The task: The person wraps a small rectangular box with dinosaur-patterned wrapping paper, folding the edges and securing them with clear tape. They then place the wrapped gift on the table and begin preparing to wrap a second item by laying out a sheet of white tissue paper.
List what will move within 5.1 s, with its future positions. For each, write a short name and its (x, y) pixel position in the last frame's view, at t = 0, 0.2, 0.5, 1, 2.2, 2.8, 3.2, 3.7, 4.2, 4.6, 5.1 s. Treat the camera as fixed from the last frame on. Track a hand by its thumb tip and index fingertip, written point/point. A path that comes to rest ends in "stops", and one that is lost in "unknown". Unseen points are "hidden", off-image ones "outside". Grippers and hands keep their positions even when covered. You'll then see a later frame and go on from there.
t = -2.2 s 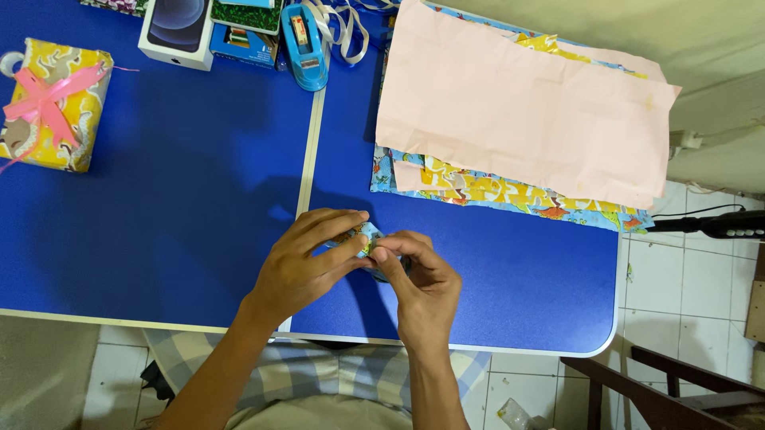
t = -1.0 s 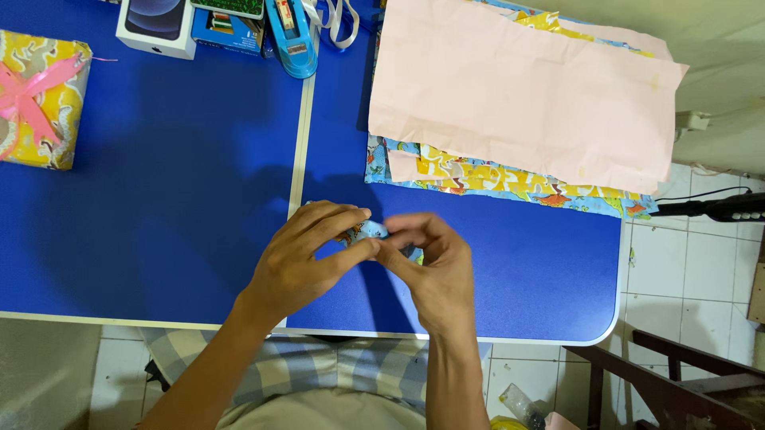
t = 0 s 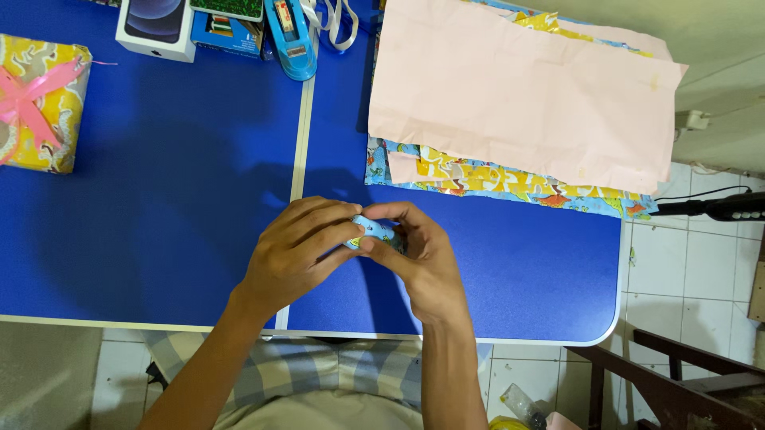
box wrapped in blue dinosaur paper: (373, 234) (372, 234) (370, 237) (364, 238) (360, 235) (360, 221) (365, 218) (353, 234) (357, 224) (352, 222) (344, 222)
left hand: (365, 251)/(357, 228) (365, 253)/(358, 228) (365, 257)/(356, 232) (364, 257)/(348, 231) (363, 252)/(338, 231) (349, 234)/(331, 208) (349, 228)/(309, 160) (327, 225)/(332, 210) (334, 240)/(325, 200) (349, 254)/(332, 200) (309, 245)/(336, 220)
right hand: (361, 245)/(367, 216) (359, 236)/(365, 219) (358, 239)/(366, 224) (360, 235)/(372, 222) (365, 234)/(374, 218) (359, 242)/(372, 195) (382, 234)/(383, 209) (382, 240)/(373, 227) (366, 249)/(377, 228) (372, 242)/(366, 221) (352, 251)/(383, 212)

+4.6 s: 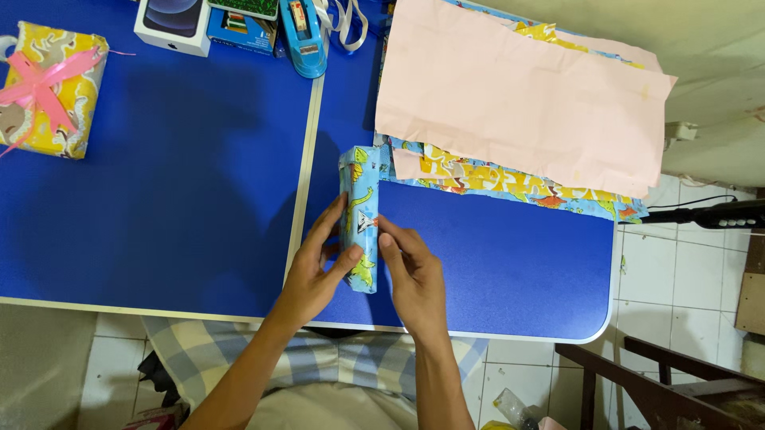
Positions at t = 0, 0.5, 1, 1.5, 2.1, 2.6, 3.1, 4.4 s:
box wrapped in blue dinosaur paper: (362, 219) (353, 219) (327, 235) (314, 241) (316, 243) (320, 243) (325, 243) (238, 219)
left hand: (360, 250)/(342, 198) (319, 241)/(344, 219) (304, 242)/(310, 215) (292, 237)/(305, 220) (295, 236)/(307, 215) (298, 234)/(313, 222) (298, 235)/(313, 219) (201, 213)/(218, 201)
right hand: (382, 239)/(375, 219) (361, 247)/(392, 210) (348, 272)/(369, 230) (342, 272)/(365, 228) (344, 272)/(356, 233) (346, 274)/(363, 234) (354, 267)/(370, 229) (264, 236)/(281, 202)

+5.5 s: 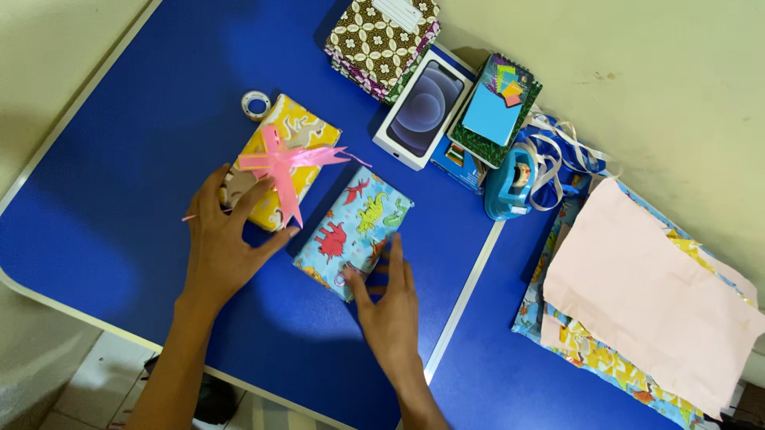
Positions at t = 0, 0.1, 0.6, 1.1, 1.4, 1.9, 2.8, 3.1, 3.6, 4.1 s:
box wrapped in blue dinosaur paper: (354, 232) (353, 230) (342, 216) (346, 213) (342, 213) (332, 202) stops
left hand: (294, 233)/(270, 180) (291, 238)/(265, 183) (284, 249)/(265, 193) (276, 247)/(266, 199) (275, 245)/(263, 197) (301, 265)/(295, 237) (496, 382)/(504, 350) (520, 368)/(530, 339) (549, 323)/(569, 298) (541, 311)/(570, 295)
right hand: (348, 277)/(398, 237) (329, 291)/(398, 232) (313, 281)/(362, 219) (316, 273)/(364, 218) (314, 275)/(358, 221) (354, 298)/(390, 252) (532, 397)/(578, 381) (566, 410)/(605, 394) (600, 376)/(631, 356) (604, 358)/(619, 341)

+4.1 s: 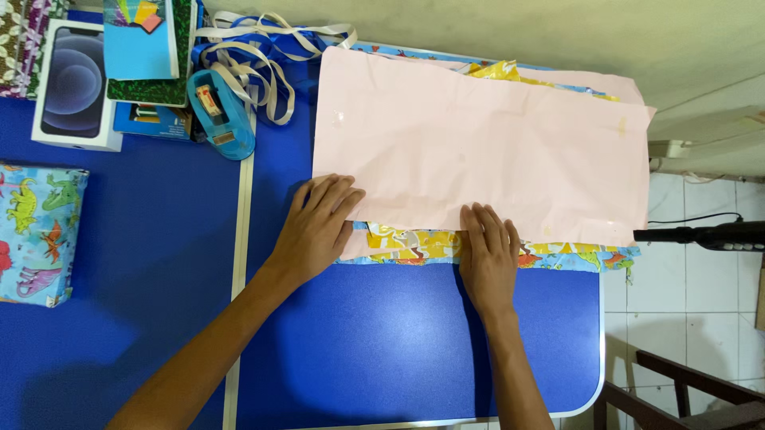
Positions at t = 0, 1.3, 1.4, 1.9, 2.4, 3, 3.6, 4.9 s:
pale pink paper sheet: (480, 153) (471, 158) (470, 159) (472, 164) (458, 151) (458, 148) (466, 154) (477, 150)
yellow dinosaur wrapping paper sheet: hidden (390, 213) (390, 213) (390, 213) (390, 213) (443, 210) (410, 221) (374, 148)
left hand: (348, 222)/(359, 191) (314, 161)/(306, 143) (303, 152)/(294, 136) (331, 185)/(304, 161) (283, 141)/(314, 124) (356, 208)/(350, 164) (309, 214)/(313, 186) (346, 143)/(354, 123)
right hand: (464, 232)/(467, 207) (538, 220)/(525, 180) (537, 220)/(526, 182) (518, 239)/(514, 194) (532, 235)/(540, 203) (548, 230)/(549, 210) (570, 212)/(573, 194) (440, 215)/(459, 178)

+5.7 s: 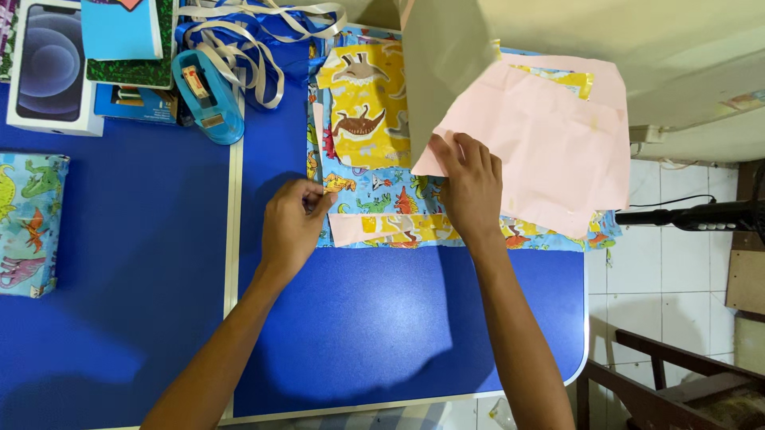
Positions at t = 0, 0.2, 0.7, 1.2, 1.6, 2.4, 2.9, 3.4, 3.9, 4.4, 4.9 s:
pale pink paper sheet: (490, 119) (483, 111) (454, 108) (455, 110) (457, 124) (450, 127) (459, 131) (451, 139) (458, 122) (461, 127) (465, 125)
yellow dinosaur wrapping paper sheet: (377, 110) (377, 110) (377, 110) (377, 110) (377, 110) (387, 206) (393, 218) (382, 223) (388, 209) (434, 212) (435, 201)
blue dinosaur wrapping paper sheet with white back: (382, 191) (381, 189) (383, 188) (380, 195) (380, 215) (375, 246) (368, 262) (357, 268) (350, 253) (335, 267) (330, 273)
left hand: (336, 194)/(321, 194) (321, 187)/(307, 199) (327, 189)/(311, 210) (302, 193)/(286, 197) (284, 199)/(278, 185) (294, 270)/(288, 252) (281, 302)/(270, 269) (273, 273)/(268, 253) (263, 292)/(260, 269) (242, 305)/(241, 290) (240, 315)/(240, 301)
right hand: (457, 175)/(435, 136) (452, 173)/(431, 135) (458, 172)/(438, 131) (449, 179)/(436, 140) (444, 188)/(430, 149) (430, 197)/(429, 159) (431, 202)/(430, 163) (369, 241)/(387, 176) (380, 221)/(394, 176) (381, 245)/(382, 213) (391, 228)/(395, 200)

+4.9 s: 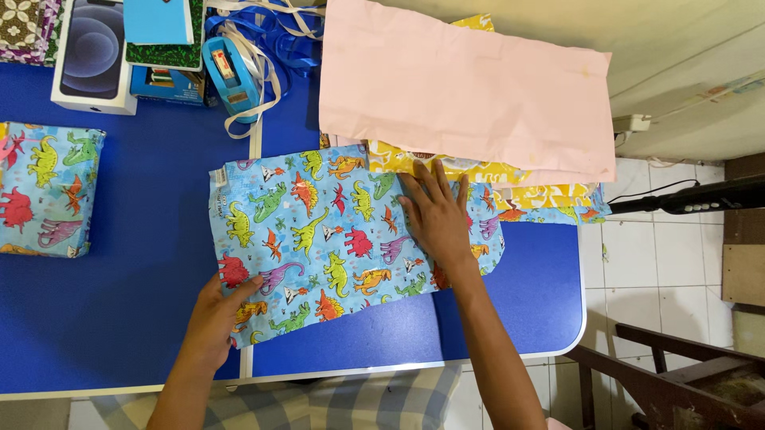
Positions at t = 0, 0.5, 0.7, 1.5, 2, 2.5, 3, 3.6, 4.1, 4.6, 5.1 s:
blue dinosaur wrapping paper sheet with white back: (347, 236) (337, 244) (337, 247) (318, 268) (322, 298) (291, 311) (265, 320) (286, 313) (296, 289) (301, 265) (289, 264)
left hand: (260, 282)/(259, 272) (246, 287)/(247, 273) (245, 289)/(245, 277) (206, 309)/(184, 272) outside/(190, 309) (118, 343)/(129, 308) (30, 318)/(52, 303) (68, 288)/(94, 280) (122, 247)/(124, 285) (164, 225)/(160, 244) (213, 248)/(181, 215)
right hand: (401, 199)/(404, 173) (390, 230)/(391, 199) (390, 228)/(396, 195) (402, 321)/(383, 275) (456, 315)/(446, 297) (501, 311)/(506, 307) (528, 304)/(549, 292) (507, 258)/(499, 256) (476, 216)/(476, 221) (448, 192)/(451, 197) (402, 235)/(434, 205)

